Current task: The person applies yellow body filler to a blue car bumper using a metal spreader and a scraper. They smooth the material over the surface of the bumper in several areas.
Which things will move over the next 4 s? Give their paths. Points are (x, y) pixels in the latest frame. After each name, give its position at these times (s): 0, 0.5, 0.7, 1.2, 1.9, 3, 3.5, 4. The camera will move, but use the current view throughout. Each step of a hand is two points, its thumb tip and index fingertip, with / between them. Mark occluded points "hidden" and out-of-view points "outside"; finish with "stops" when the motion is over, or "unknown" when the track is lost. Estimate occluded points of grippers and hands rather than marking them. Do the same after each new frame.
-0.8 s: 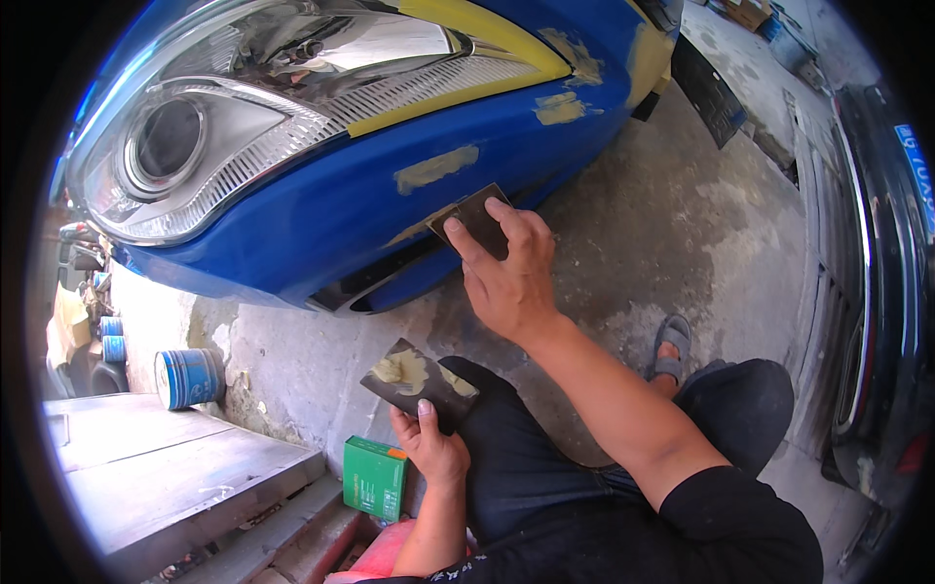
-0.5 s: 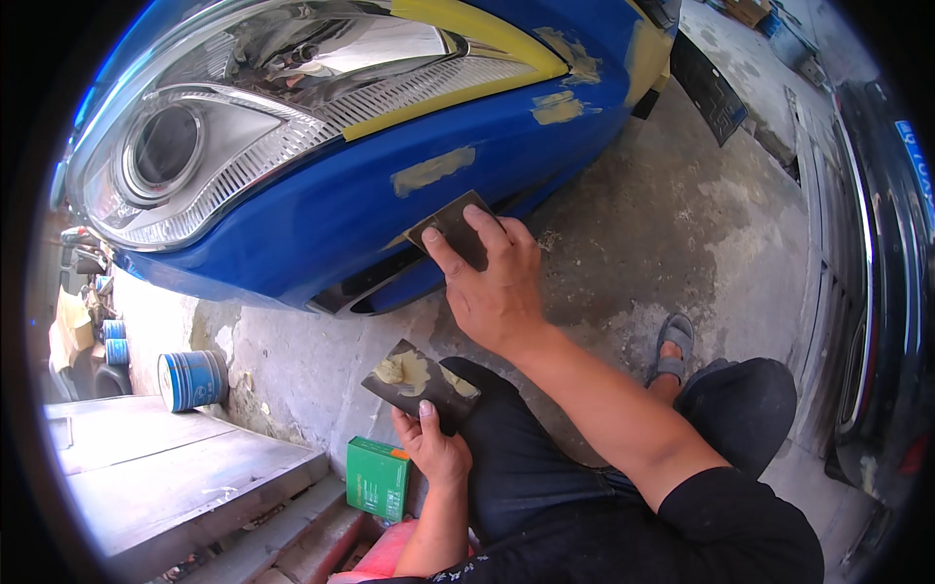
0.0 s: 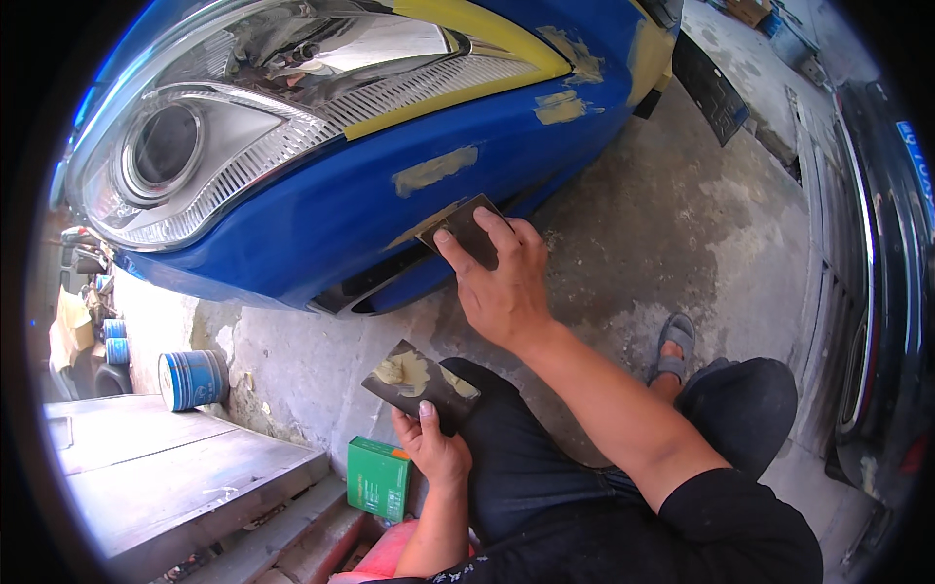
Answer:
wide metal spreader loaded with yellow filler: (421, 385) (422, 385) (422, 382) (426, 377) (426, 378) (394, 340) (477, 322) (536, 290)
thin dark metal scraper: (466, 237) (484, 224) (484, 232) (461, 219) (438, 216) (524, 355) (656, 290) (674, 261)
left hand: (425, 404)/(406, 385) (426, 402)/(407, 382) (428, 401)/(408, 380) (431, 396)/(410, 374) (429, 396)/(409, 374) (403, 368)/(380, 332) (475, 351)/(455, 312) (528, 315)/(509, 280)
right hand: (473, 268)/(442, 236) (488, 269)/(461, 230) (491, 274)/(465, 233) (477, 275)/(440, 222) (452, 275)/(410, 220) (534, 390)/(496, 364) (655, 317)/(637, 269) (675, 282)/(652, 239)

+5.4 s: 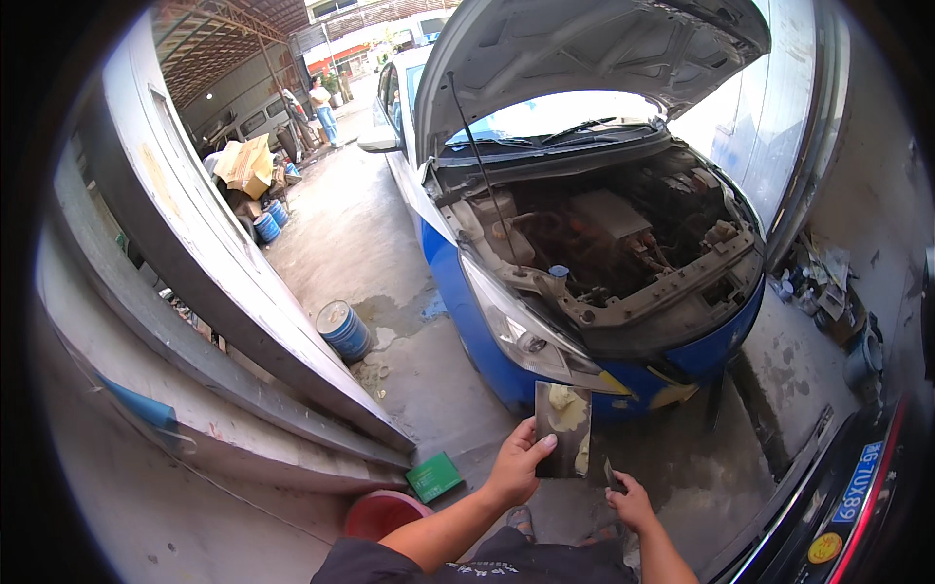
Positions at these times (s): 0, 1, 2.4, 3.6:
wide metal spreader loaded with yellow filler: (562, 429) (707, 472) (748, 476) (701, 500)
thin dark metal scraper: (612, 479) (723, 529) (747, 504) (781, 478)
left hand: (552, 437)/(556, 415) (700, 494)/(698, 466) (730, 505)/(744, 471) (695, 506)/(699, 478)
right hand: (610, 493)/(613, 473) (732, 532)/(746, 489) (755, 496)/(759, 465) (781, 499)/(792, 483)

